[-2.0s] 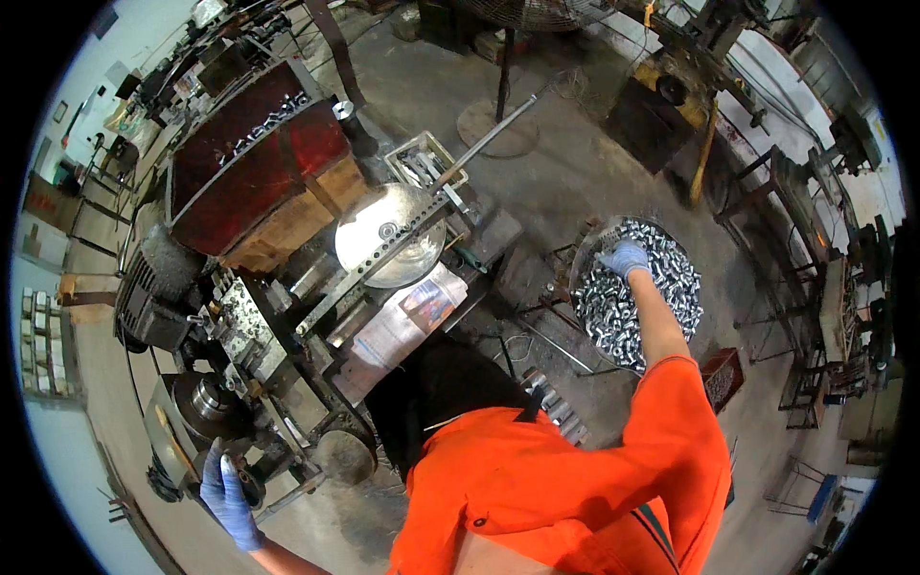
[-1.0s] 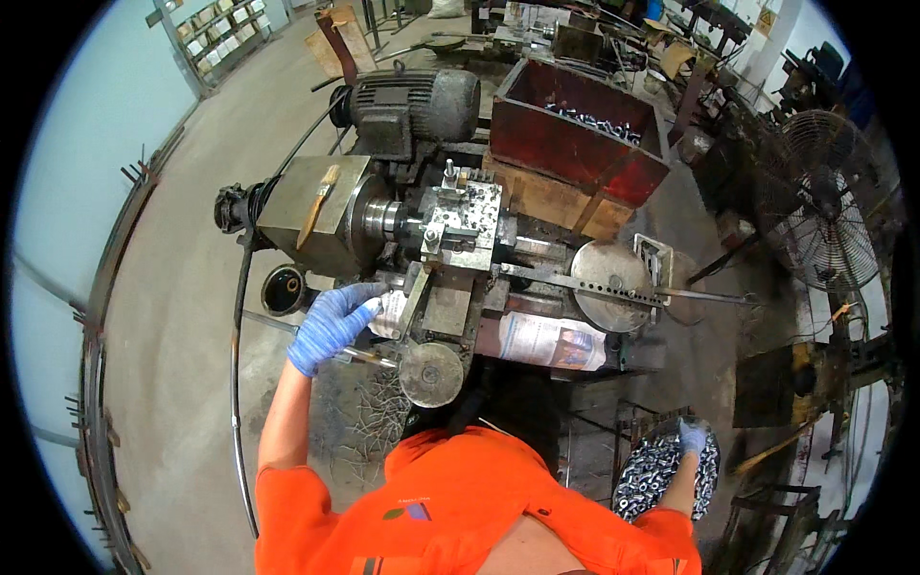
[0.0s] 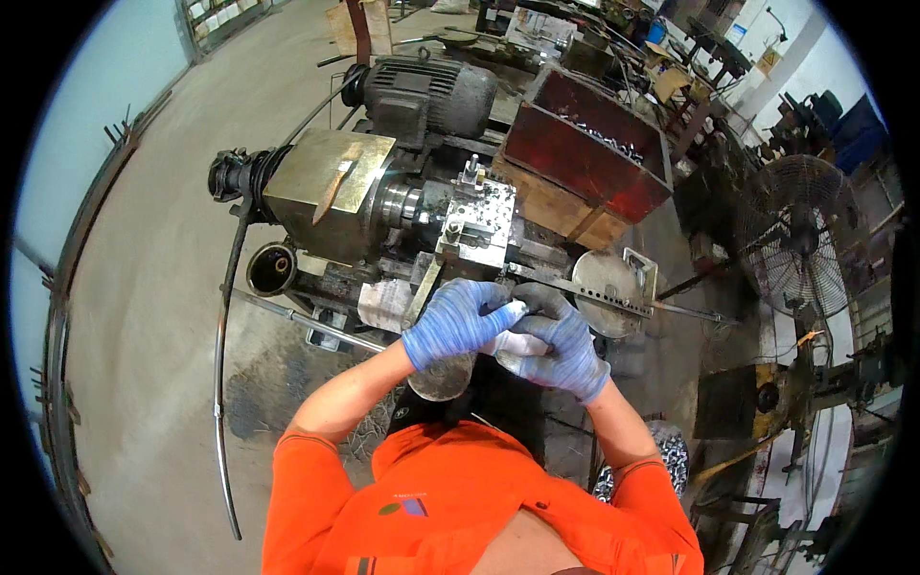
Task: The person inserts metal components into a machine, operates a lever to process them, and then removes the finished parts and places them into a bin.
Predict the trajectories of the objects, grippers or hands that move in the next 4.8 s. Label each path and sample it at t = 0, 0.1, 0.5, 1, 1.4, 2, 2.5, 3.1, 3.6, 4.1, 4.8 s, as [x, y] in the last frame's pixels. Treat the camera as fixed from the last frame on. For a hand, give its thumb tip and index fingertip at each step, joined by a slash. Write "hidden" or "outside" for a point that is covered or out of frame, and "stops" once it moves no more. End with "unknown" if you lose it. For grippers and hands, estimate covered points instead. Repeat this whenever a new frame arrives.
wooden-handled brush: [336, 183] [336, 183] [336, 183] [336, 183] [336, 183] [336, 183] [336, 183] [343, 185] [368, 159] [430, 220] [330, 181]
long bent clamping lever: [221, 345] [221, 345] [221, 345] [225, 301] [232, 297] [228, 314] [184, 312] [195, 330] stops
small metal component: [503, 305] [497, 293] [455, 272] [430, 214] hidden hidden hidden [427, 212] stops
left hand: [521, 311]/[508, 311] [514, 300]/[499, 307] [462, 277]/[450, 287] [236, 306]/[224, 301] [236, 357]/[232, 365] [215, 393]/[210, 398] [181, 335]/[173, 325] [341, 212]/[335, 189] [367, 166]/[365, 157] [411, 244]/[427, 223] [323, 222]/[323, 190]
right hand: [508, 362]/[507, 330] [499, 357]/[497, 325] [462, 332]/[459, 303] [425, 248]/[446, 232] [415, 242]/[436, 228] [411, 244]/[439, 231] [410, 241]/[432, 224] [572, 363]/[577, 358] [556, 367]/[563, 362] [571, 371]/[573, 364] [653, 313]/[661, 307]

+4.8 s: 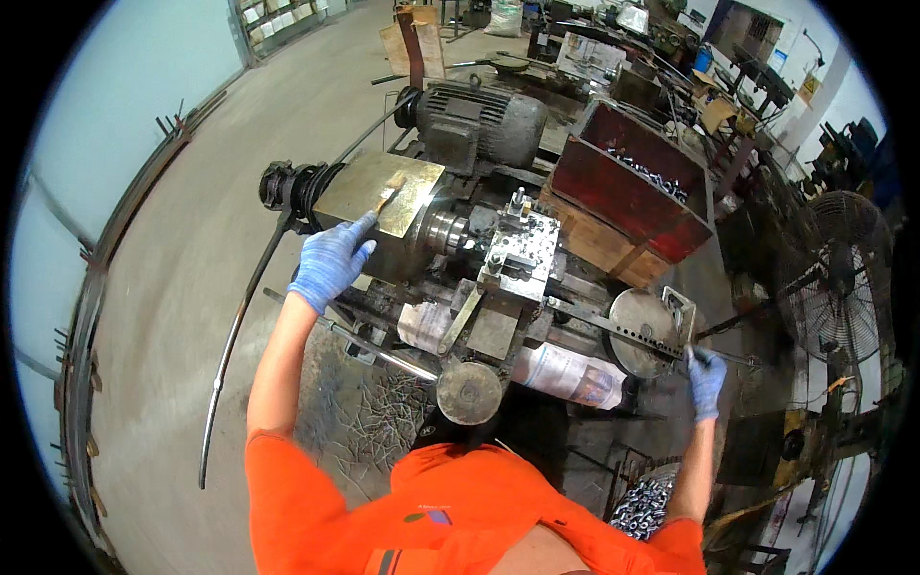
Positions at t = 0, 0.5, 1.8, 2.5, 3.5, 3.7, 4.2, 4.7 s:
steel feed lever with large disc and perforated link: [720, 356] [706, 360] [666, 441] [660, 457] [671, 453] stops
sliding steel tool block: [522, 252] [522, 252] [563, 239] [545, 238] [510, 249] stops
left hand: [371, 243]/[373, 211] [304, 348]/[306, 347] [268, 295]/[283, 297] [291, 299]/[294, 300] [306, 298]/[312, 301] stops
right hand: [686, 356]/[694, 350] [699, 366]/[715, 356] [687, 497]/[698, 493] [683, 514]/[688, 517] [682, 518]/[688, 522] [681, 521]/[687, 523] stops

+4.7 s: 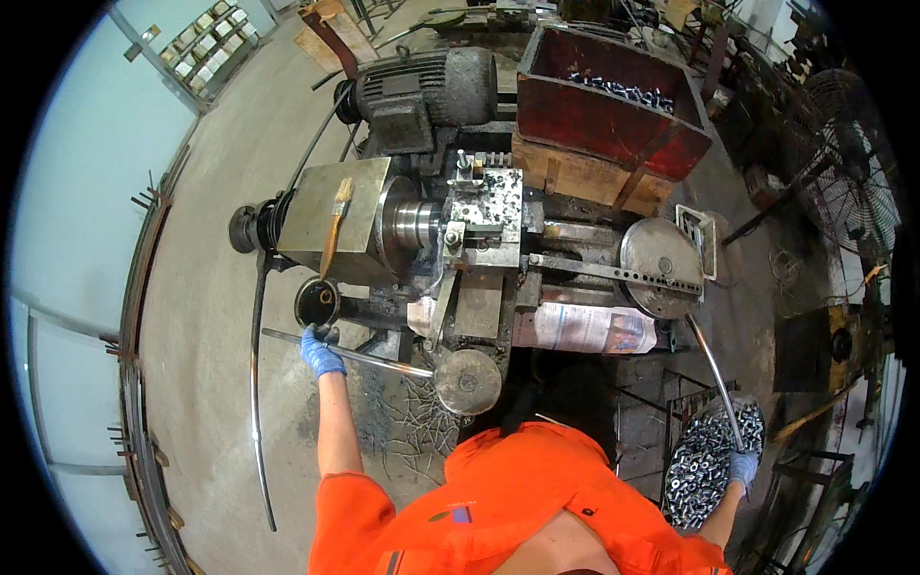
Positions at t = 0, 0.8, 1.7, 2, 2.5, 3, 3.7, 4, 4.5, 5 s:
steel feed lever with large disc and perforated link: [719, 381] [717, 381] [716, 386] [715, 387] [714, 387] [714, 391] [713, 390] [713, 385] [747, 290] [758, 313]
left hand: [309, 324]/[315, 325] [309, 324]/[314, 324] [309, 323]/[314, 322] [308, 323]/[313, 323] [308, 324]/[314, 321] [309, 323]/[314, 320] [308, 323]/[314, 322] [305, 325]/[310, 323] [313, 327]/[321, 324] [371, 338]/[362, 339]
right hand: [734, 455]/[743, 454] [731, 458]/[741, 457] [728, 459]/[737, 462] [728, 459]/[736, 462] [728, 458]/[733, 466] [724, 459]/[731, 467] [720, 456]/[731, 458] [711, 400]/[727, 398] [752, 297]/[768, 288] [718, 335]/[734, 333]

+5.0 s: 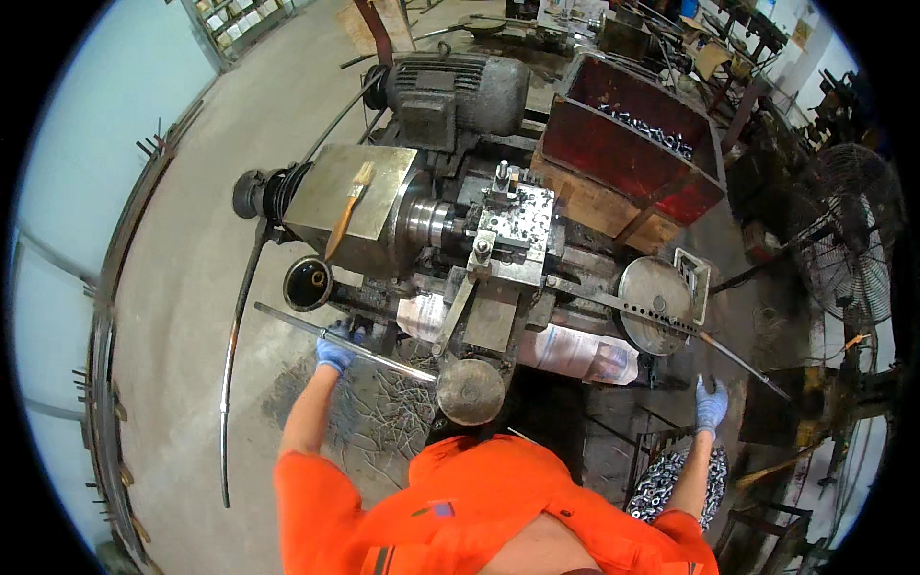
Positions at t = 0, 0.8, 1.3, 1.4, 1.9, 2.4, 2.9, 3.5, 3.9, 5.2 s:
long bent clamping lever: [231, 349] [231, 349] [231, 349] [231, 343] [264, 332] [257, 311] [264, 303] [275, 289] [256, 294] [229, 343]
small metal component: [459, 227] [459, 227] hidden hidden hidden [672, 124] hidden hidden hidden hidden
small metal component: hidden hidden hidden hidden hidden hidden hidden hidden [672, 441] [452, 224]
left hand: [357, 330]/[347, 330] [364, 344]/[355, 340] [209, 351]/[213, 358] [220, 362]/[228, 377] [271, 368]/[270, 376] [267, 349]/[266, 351] [262, 342]/[270, 341] [266, 341]/[269, 340] [258, 335]/[258, 338] [274, 379]/[264, 379]
right hand: [698, 377]/[713, 378] [667, 345]/[676, 339] [433, 256]/[460, 230] [428, 254]/[454, 231] [430, 246]/[461, 232] [621, 152]/[647, 131] [670, 430]/[677, 434] [677, 450]/[688, 451] [675, 443]/[689, 446] [423, 246]/[457, 231]

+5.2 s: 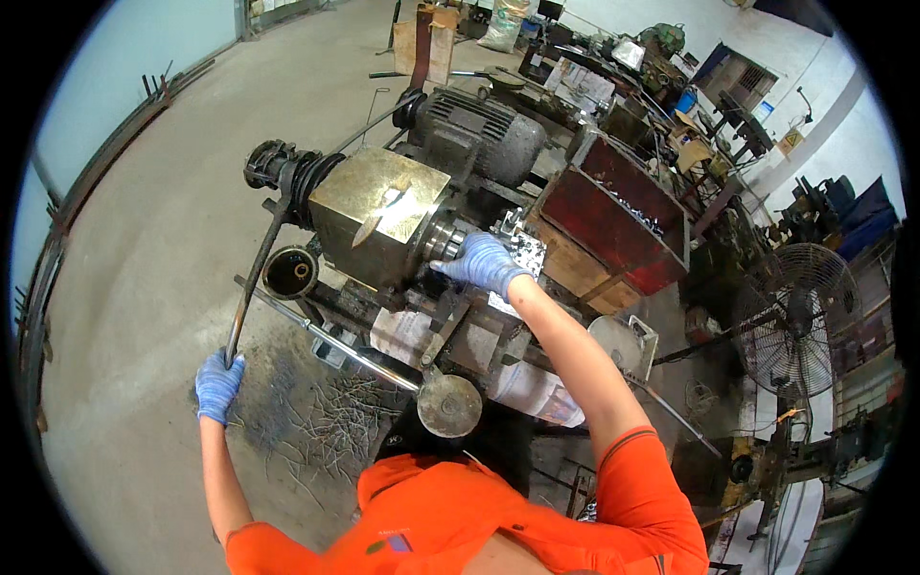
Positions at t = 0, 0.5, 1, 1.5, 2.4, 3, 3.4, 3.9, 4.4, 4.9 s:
wooden-handled brush: [378, 214] [378, 214] [378, 214] [378, 214] [378, 214] [339, 215] [460, 259] [452, 263] [422, 259] [381, 206]
long bent clamping lever: [247, 295] [238, 309] [197, 289] [204, 327] stops
steel feed lever with large disc and perforated link: [678, 415] [678, 415] [678, 415] [678, 415] [676, 420] [669, 430] stops
sliding steel tool block: [523, 256] [523, 256] [523, 256] [523, 256] [503, 266] [506, 269] stops
left hand: [240, 358]/[227, 357] [233, 376]/[221, 376] [171, 327]/[167, 325] [327, 353]/[317, 349] [334, 250]/[319, 225] [343, 234]/[337, 219] [461, 274]/[451, 269] [453, 275]/[446, 266] [428, 270]/[420, 262] [383, 224]/[376, 210]
right hand: [431, 263]/[459, 259] [437, 224]/[454, 236] [439, 235]/[457, 243] [616, 327]/[620, 326] [660, 421]/[681, 414] [654, 429]/[673, 426] stops

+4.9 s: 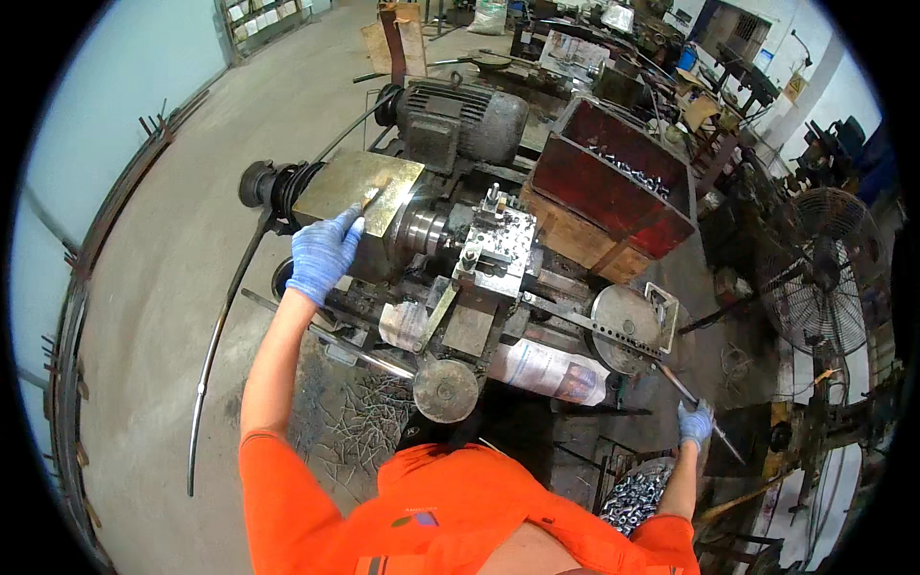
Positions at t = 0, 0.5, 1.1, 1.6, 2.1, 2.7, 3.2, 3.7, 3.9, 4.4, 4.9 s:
steel feed lever with large disc and perforated link: [697, 407] [677, 427] [667, 437] [667, 438] [665, 440] stops
left hand: [360, 223]/[353, 212] [277, 302]/[278, 303] [279, 305]/[289, 318] [287, 302]/[290, 307] stops
right hand: [682, 404]/[702, 401] [678, 441]/[690, 443] [676, 501]/[683, 503] [673, 504]/[681, 506] [672, 505]/[681, 507] [673, 503]/[679, 507] [668, 508]/[679, 510] [666, 510]/[675, 513] [664, 511]/[673, 515] stops

